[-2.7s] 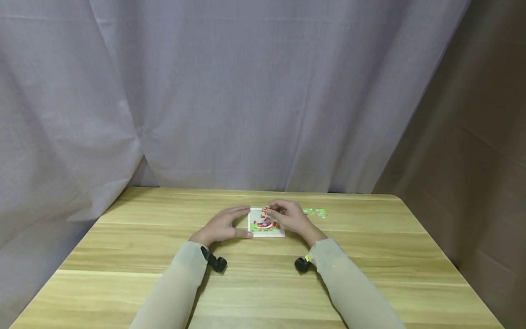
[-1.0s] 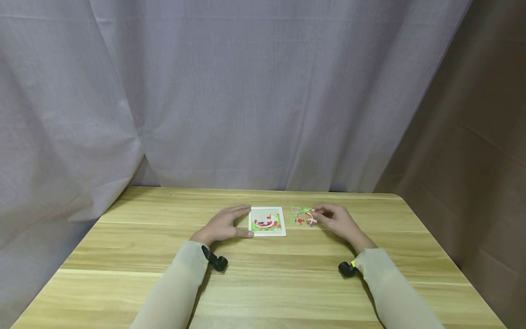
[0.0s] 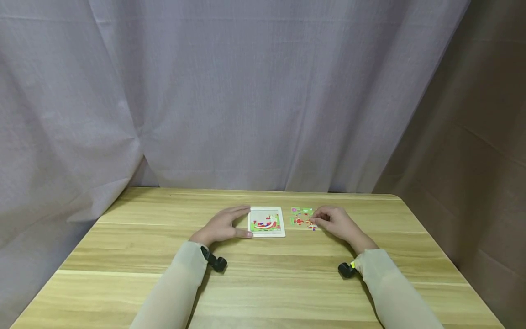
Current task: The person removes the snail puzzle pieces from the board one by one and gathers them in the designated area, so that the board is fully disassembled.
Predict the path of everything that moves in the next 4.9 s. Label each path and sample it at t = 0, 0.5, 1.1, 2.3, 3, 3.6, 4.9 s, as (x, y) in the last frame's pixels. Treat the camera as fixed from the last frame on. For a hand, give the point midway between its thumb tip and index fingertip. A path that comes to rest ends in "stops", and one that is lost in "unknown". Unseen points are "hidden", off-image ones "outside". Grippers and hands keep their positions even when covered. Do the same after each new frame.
right hand: (320, 219) (321, 220) (321, 219) (279, 213) (281, 216) (281, 218) (281, 221)

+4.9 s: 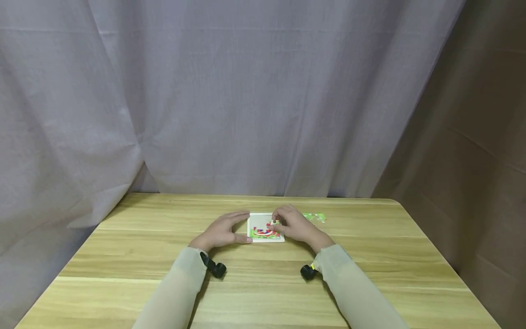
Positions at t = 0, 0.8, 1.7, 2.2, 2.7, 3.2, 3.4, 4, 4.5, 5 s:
puzzle edge piece with red patch: (273, 223) (274, 223) (275, 222) (286, 221) (311, 221) (328, 226) stops
right hand: (281, 225) (280, 226) (282, 220) (293, 219) (315, 219) (335, 223) stops

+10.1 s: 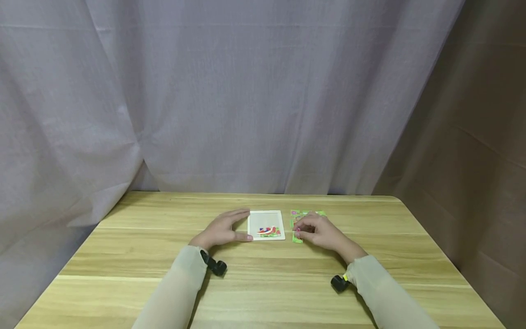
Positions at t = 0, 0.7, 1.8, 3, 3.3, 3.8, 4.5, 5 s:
right hand: (303, 232) (303, 234) (303, 234) (303, 234) (303, 234) (303, 234) (283, 228) (267, 230)

